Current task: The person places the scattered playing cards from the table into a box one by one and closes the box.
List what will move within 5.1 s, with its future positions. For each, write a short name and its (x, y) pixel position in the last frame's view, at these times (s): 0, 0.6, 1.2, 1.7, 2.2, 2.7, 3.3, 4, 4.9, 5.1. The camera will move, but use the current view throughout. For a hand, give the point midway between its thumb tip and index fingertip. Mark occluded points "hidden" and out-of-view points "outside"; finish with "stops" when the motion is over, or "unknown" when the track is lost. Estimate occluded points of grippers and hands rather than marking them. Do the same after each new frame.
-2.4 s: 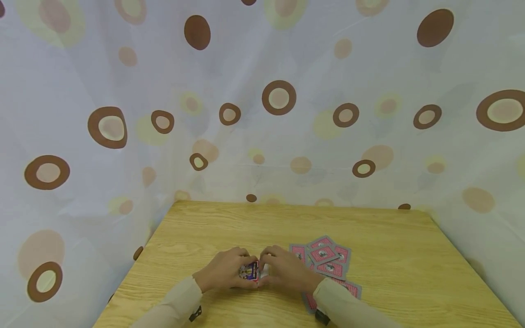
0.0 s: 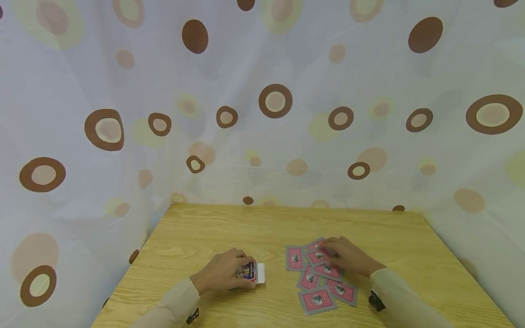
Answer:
right hand: (325, 250) (328, 252) (333, 254) (335, 256) (335, 254) (335, 249) (334, 251) (330, 251) (323, 254) (322, 254)

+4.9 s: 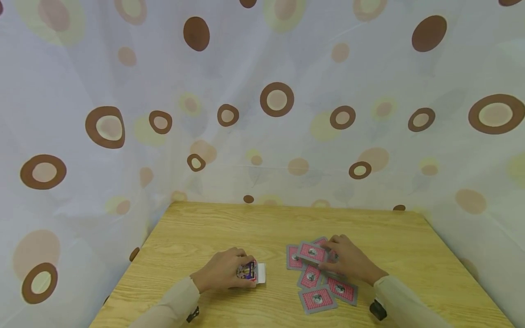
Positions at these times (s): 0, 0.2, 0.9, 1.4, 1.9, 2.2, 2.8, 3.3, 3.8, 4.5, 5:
red-backed playing card: (313, 252) (311, 253) (307, 252) (301, 253) (297, 254) (294, 254) (291, 254) (288, 254) (283, 256) (278, 262) (275, 265)
right hand: (323, 253) (323, 253) (318, 253) (313, 253) (309, 254) (306, 254) (303, 254) (300, 253) (296, 255) (292, 260) (288, 264)

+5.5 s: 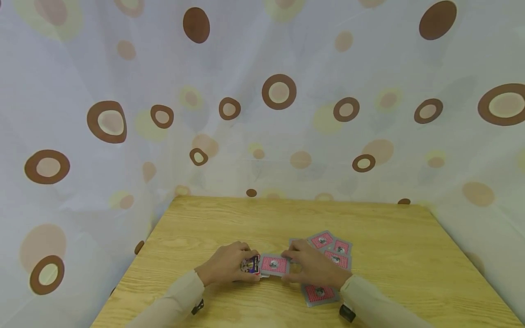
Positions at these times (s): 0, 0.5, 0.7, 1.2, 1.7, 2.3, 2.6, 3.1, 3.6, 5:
red-backed playing card: (275, 265) (271, 265) (268, 265) (265, 266) (263, 265) (263, 266) hidden hidden hidden hidden
right hand: (287, 264) (283, 263) (281, 261) (277, 262) (274, 264) (270, 266) (268, 266) (268, 265) (282, 261) (324, 283)

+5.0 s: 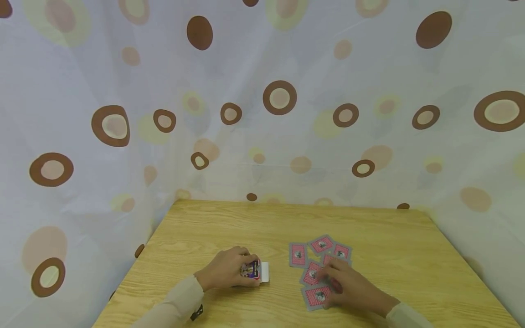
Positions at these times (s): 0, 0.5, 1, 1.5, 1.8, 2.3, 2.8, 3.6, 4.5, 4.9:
red-backed playing card: (320, 296) (323, 297) (325, 285) (323, 289) (324, 291) (320, 281) (321, 278) (317, 269) (311, 267) (307, 264)
right hand: (325, 287) (329, 291) (330, 280) (329, 286) (330, 284) (331, 281) (331, 276) (329, 267) (322, 265) (318, 263)

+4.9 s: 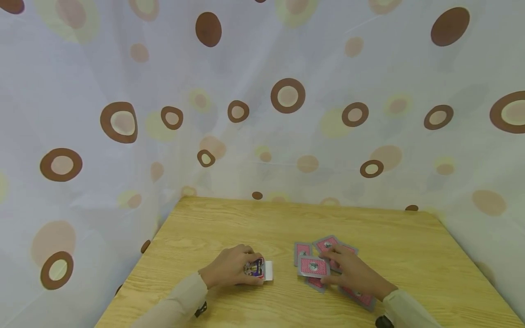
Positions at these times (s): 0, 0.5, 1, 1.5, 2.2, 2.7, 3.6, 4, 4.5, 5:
red-backed playing card: (313, 266) (309, 265) (303, 264) (296, 263) (290, 262) (285, 265) (280, 269) (277, 270) (274, 270) (270, 269)
right hand: (323, 264) (319, 262) (314, 261) (306, 260) (301, 260) (296, 262) (291, 268) (288, 268) (285, 266) (283, 266)

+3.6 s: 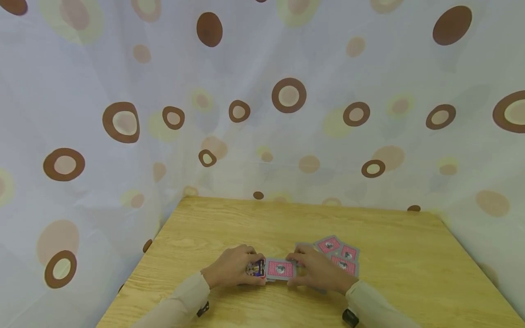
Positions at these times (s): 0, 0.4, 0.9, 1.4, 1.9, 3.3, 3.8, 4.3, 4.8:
red-backed playing card: (281, 269) (278, 269) (275, 269) (271, 269) (269, 269) hidden hidden hidden hidden
right hand: (292, 268) (289, 267) (286, 265) (284, 266) (280, 269) (280, 268) (300, 268) (317, 271) (334, 277)

